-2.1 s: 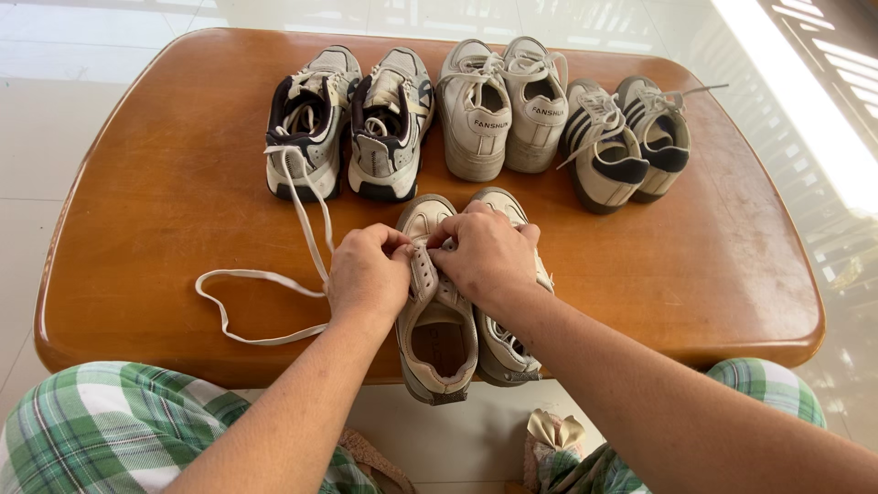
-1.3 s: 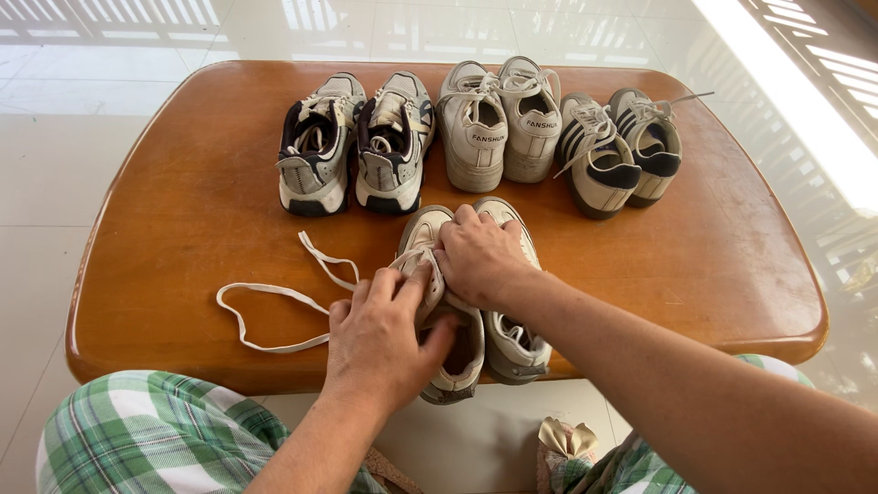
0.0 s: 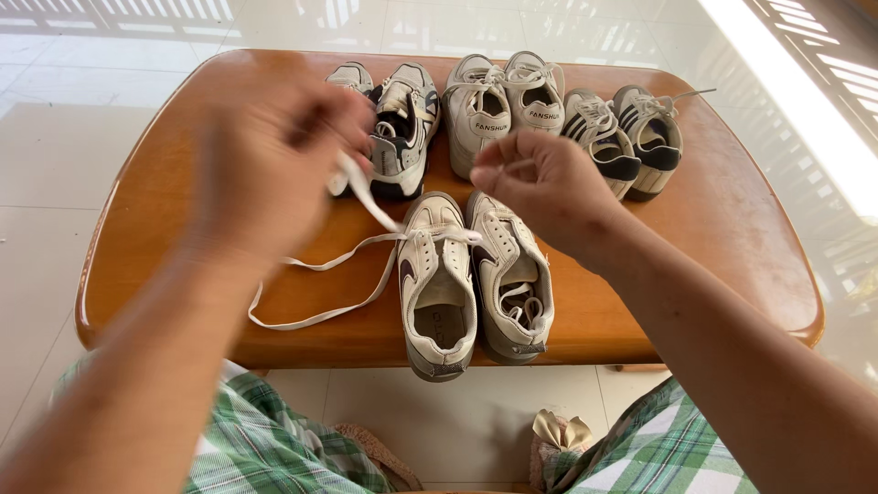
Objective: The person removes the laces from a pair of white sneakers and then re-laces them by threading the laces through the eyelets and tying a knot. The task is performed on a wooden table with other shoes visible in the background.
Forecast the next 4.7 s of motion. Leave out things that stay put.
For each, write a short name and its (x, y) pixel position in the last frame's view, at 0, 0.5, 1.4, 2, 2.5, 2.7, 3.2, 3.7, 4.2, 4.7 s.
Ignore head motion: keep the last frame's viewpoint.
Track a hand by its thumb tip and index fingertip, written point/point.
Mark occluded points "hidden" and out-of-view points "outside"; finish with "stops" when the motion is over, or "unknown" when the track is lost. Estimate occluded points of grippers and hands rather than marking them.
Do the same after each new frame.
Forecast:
flat white shoelace: (384, 239) (318, 262) (317, 259) (318, 257) (312, 265) (310, 267) (310, 265) (310, 270) (361, 256) (366, 252)
left hand: (366, 100)/(367, 113) (423, 184)/(427, 189) (440, 233)/(437, 233) (436, 231)/(433, 231) (429, 233)/(425, 233) (434, 232)/(431, 236) (439, 231)/(436, 236) (454, 260)/(427, 222) (445, 270)/(389, 221) (469, 266)/(421, 239)
right hand: (480, 180)/(479, 176) (441, 247)/(464, 239) (454, 232)/(457, 207) (450, 231)/(455, 213) (450, 227)/(457, 211) (451, 226)/(454, 210) (458, 224)/(452, 215) (455, 218)/(456, 217) (802, 170)/(762, 161) (509, 211)/(504, 198)

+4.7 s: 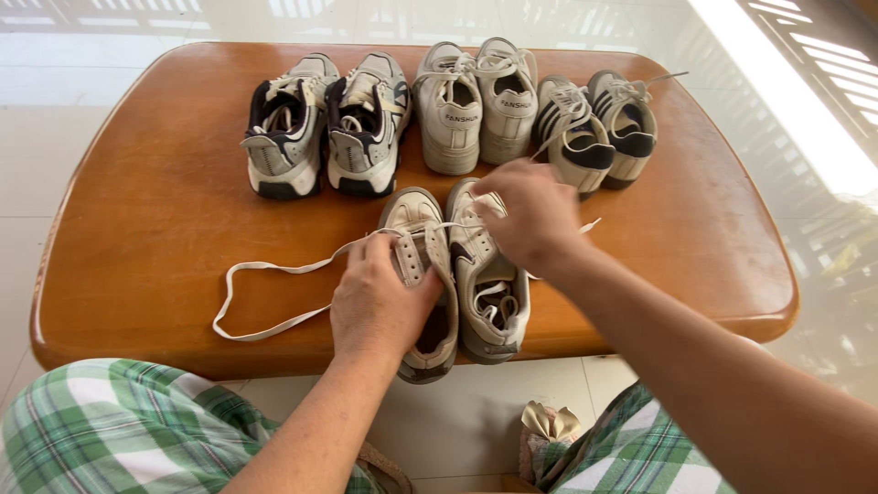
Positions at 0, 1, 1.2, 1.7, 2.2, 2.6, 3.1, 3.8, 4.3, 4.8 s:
flat white shoelace: (336, 254) (525, 225) (460, 220) (539, 236) (391, 233) (383, 224) (411, 271) (489, 237) (452, 231) (423, 187)
left hand: (443, 266)/(392, 239) (434, 271)/(398, 252) (387, 227)/(384, 238) (376, 235)/(372, 237) (336, 238)/(336, 254) (357, 185)/(358, 222) (416, 182)/(442, 213) (479, 369)/(518, 426) (364, 228)/(375, 222) (382, 216)/(379, 224)
right hand: (484, 206)/(480, 193) (631, 172)/(640, 155) (497, 208)/(498, 191) (416, 255)/(379, 225) (427, 241)/(425, 221) (463, 194)/(490, 222) (479, 255)/(451, 290) (489, 47)/(452, 68) (473, 214)/(492, 191) (401, 266)/(395, 233)

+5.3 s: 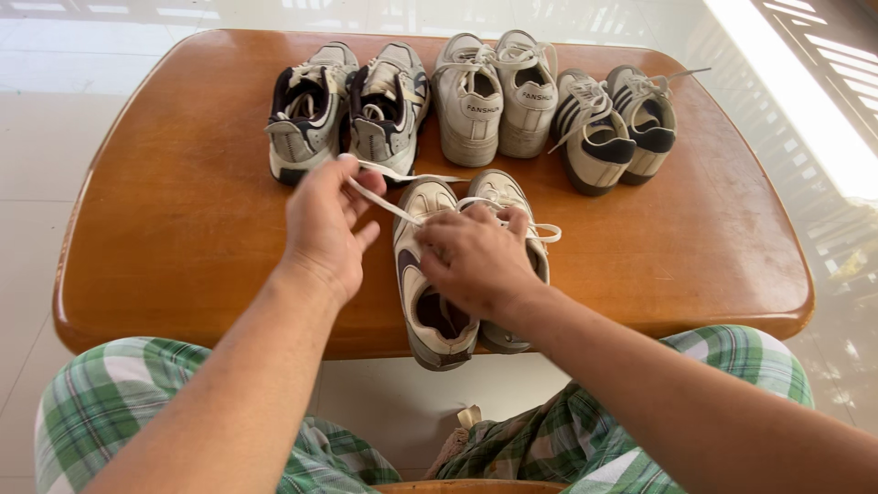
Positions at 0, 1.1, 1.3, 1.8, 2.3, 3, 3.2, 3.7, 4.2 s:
white sneaker with dark swoosh: (434, 277) (440, 287) (454, 313) (454, 313) (437, 286) (437, 263) stops
flat white shoelace: (391, 207) (468, 258) (443, 272) (445, 218) (438, 228) (464, 270) (490, 242) (466, 166) (451, 159)
left hand: (348, 160)/(355, 162) (413, 244)/(403, 269) (440, 225)/(449, 277) (475, 98)/(514, 159) (423, 314)/(405, 281) (441, 213)/(491, 255) (452, 212)/(486, 237) (464, 168)/(517, 200) (395, 185)/(436, 202)
right hand: (427, 253)/(425, 239) (526, 204)/(495, 235) (456, 307)/(435, 328) (521, 109)/(466, 180) (465, 234)/(463, 210) (465, 309)/(465, 345) (536, 219)/(509, 293) (501, 57)/(435, 82) (521, 31)/(485, 70)

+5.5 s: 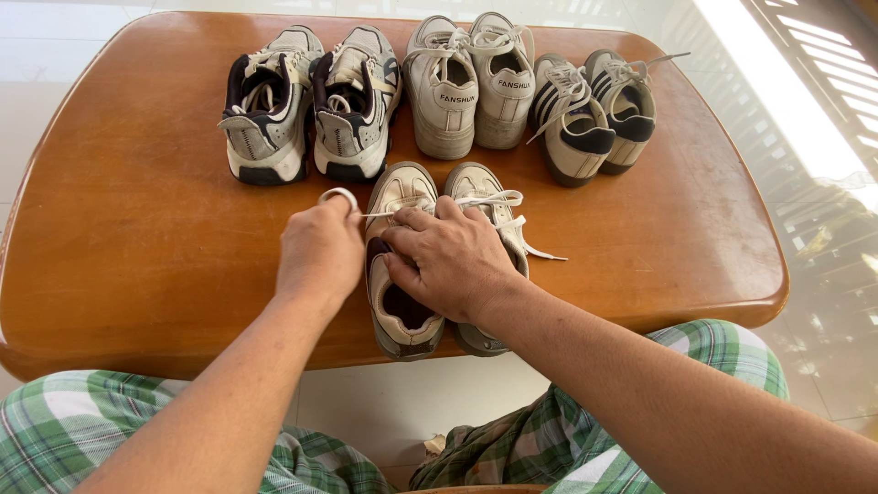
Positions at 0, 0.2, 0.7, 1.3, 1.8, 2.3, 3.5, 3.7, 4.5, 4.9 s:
white sneaker with dark swoosh: (403, 263) (407, 268) (416, 324) (416, 324) (416, 324) (416, 324) (410, 259) (412, 268) (416, 280) (416, 280)
flat white shoelace: (384, 214) (369, 214) (460, 289) (548, 317) (519, 256) (546, 286) (487, 319) (500, 308) (398, 219) (364, 240)
left hand: (353, 211)/(351, 221) (339, 215)/(340, 225) (421, 239)/(474, 260) outside (521, 489)/outside outside (406, 264)/(390, 253) (404, 256)/(392, 237) outside (291, 132)/(301, 104)
right hand: (388, 262)/(389, 237) (393, 255)/(393, 230) (520, 327)/(498, 296) (487, 41)/(422, 92) (497, 42)/(440, 71) (462, 108)/(432, 130) (431, 271)/(405, 309) (450, 238)/(414, 278) (633, 135)/(638, 123) (376, 272)/(357, 292)

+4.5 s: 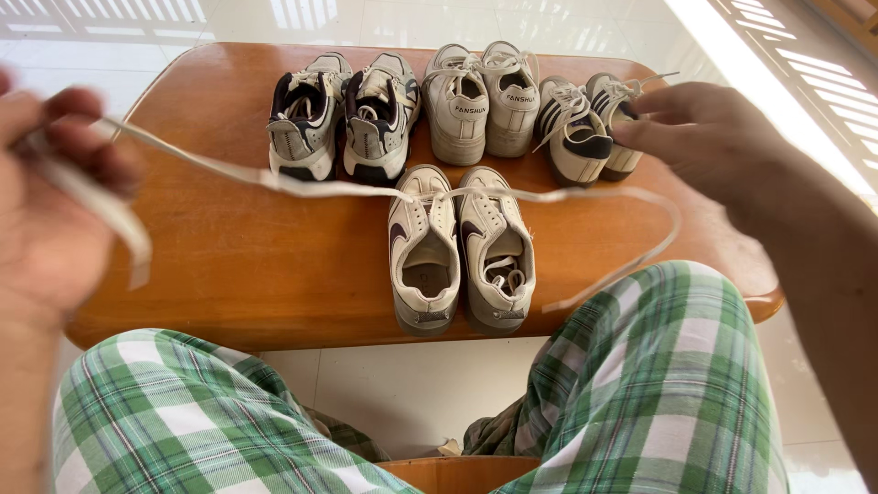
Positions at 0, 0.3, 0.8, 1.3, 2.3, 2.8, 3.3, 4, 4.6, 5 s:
flat white shoelace: (412, 196) (384, 207) (412, 253) (430, 200) (466, 190) (468, 194) (455, 205) (517, 215) (465, 204) (476, 211)
left hand: (48, 100)/(40, 99) (330, 121)/(339, 99) (390, 226)/(394, 203) (417, 209)/(420, 206) (425, 208)/(429, 205) (431, 208)/(431, 209) (444, 232)/(415, 178) (439, 232)/(407, 212) (446, 229)/(415, 214) (447, 235)/(413, 210)
right hand: (609, 129)/(617, 122) (394, 229)/(378, 252) (442, 244)/(447, 278) (442, 226)/(459, 210) (453, 222)/(446, 222) (457, 230)/(450, 233) (477, 183)/(475, 188) (591, 192)/(600, 178) (481, 200)/(489, 212) (469, 182)/(491, 196)

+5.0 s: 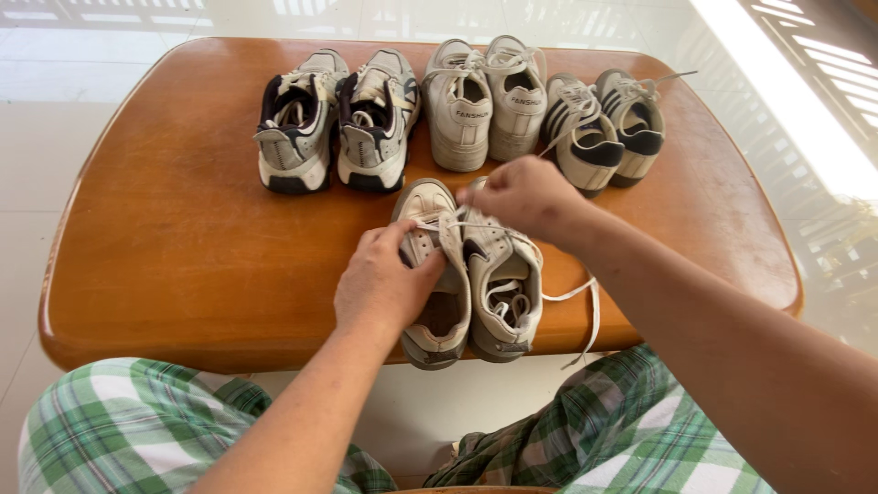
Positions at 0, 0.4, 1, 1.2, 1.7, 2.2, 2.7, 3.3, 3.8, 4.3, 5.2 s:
flat white shoelace: (473, 225) (502, 191) (450, 251) (434, 241) (504, 214) (420, 219) (420, 216) (421, 220) (419, 223) (368, 227) (436, 215)
left hand: (442, 253)/(407, 225) (481, 178)/(520, 209) (326, 276)/(340, 279) (395, 242)/(391, 234) (435, 271)/(408, 215) (405, 231)/(407, 229) (403, 233)/(411, 233) (409, 234)/(415, 235) (373, 208)/(374, 216) outside (348, 229)/(344, 236)
right hand: (466, 196)/(489, 208) (515, 72)/(501, 76) (535, 187)/(558, 177) (452, 218)/(446, 166) (522, 112)/(517, 119) (429, 225)/(436, 227) (426, 224)/(433, 228) (425, 231)/(432, 231) (425, 232)/(457, 190) (436, 226)/(468, 167) (538, 199)/(536, 196)

